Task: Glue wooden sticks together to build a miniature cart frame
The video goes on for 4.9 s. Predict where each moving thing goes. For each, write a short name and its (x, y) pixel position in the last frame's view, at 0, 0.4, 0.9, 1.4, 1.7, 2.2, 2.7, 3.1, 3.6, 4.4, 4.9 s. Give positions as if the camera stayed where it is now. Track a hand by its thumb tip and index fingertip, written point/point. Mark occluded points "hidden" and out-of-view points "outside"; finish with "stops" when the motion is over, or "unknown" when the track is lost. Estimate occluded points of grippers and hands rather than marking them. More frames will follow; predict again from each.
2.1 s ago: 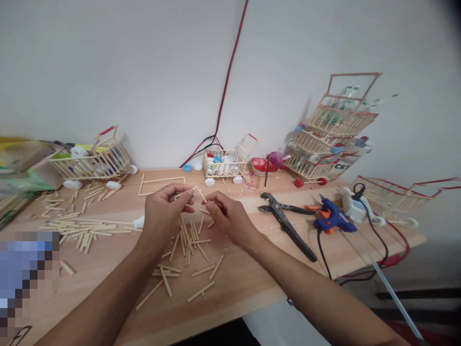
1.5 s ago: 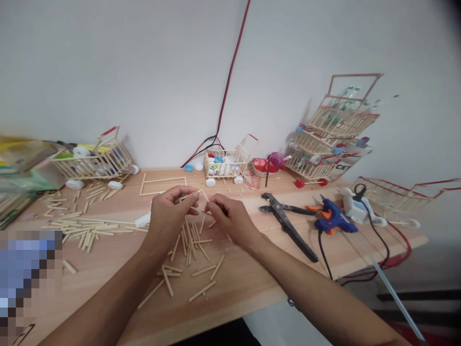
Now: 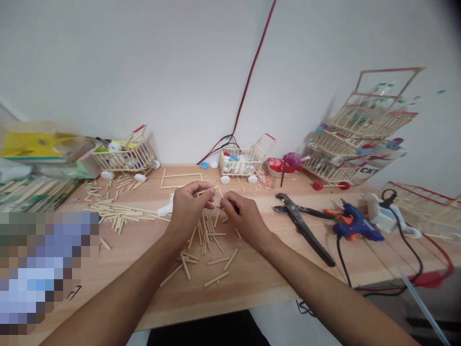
short wooden stick: (207, 190) (207, 191) (207, 190) (207, 190) (205, 189) (193, 182) (196, 183) stops
short wooden stick: (221, 194) (221, 194) (221, 194) (221, 193) (220, 192) (209, 184) (210, 187) stops
left hand: (216, 188)/(214, 189) (216, 189)/(214, 190) (217, 189)/(214, 190) (217, 189)/(214, 190) (215, 187)/(212, 188) (207, 179)/(203, 180) (207, 181)/(203, 182) stops
right hand: (224, 202)/(223, 211) (224, 203)/(223, 212) (224, 203)/(228, 213) (224, 203)/(228, 212) (222, 200)/(226, 210) (214, 193)/(218, 202) (213, 195)/(219, 204) stops

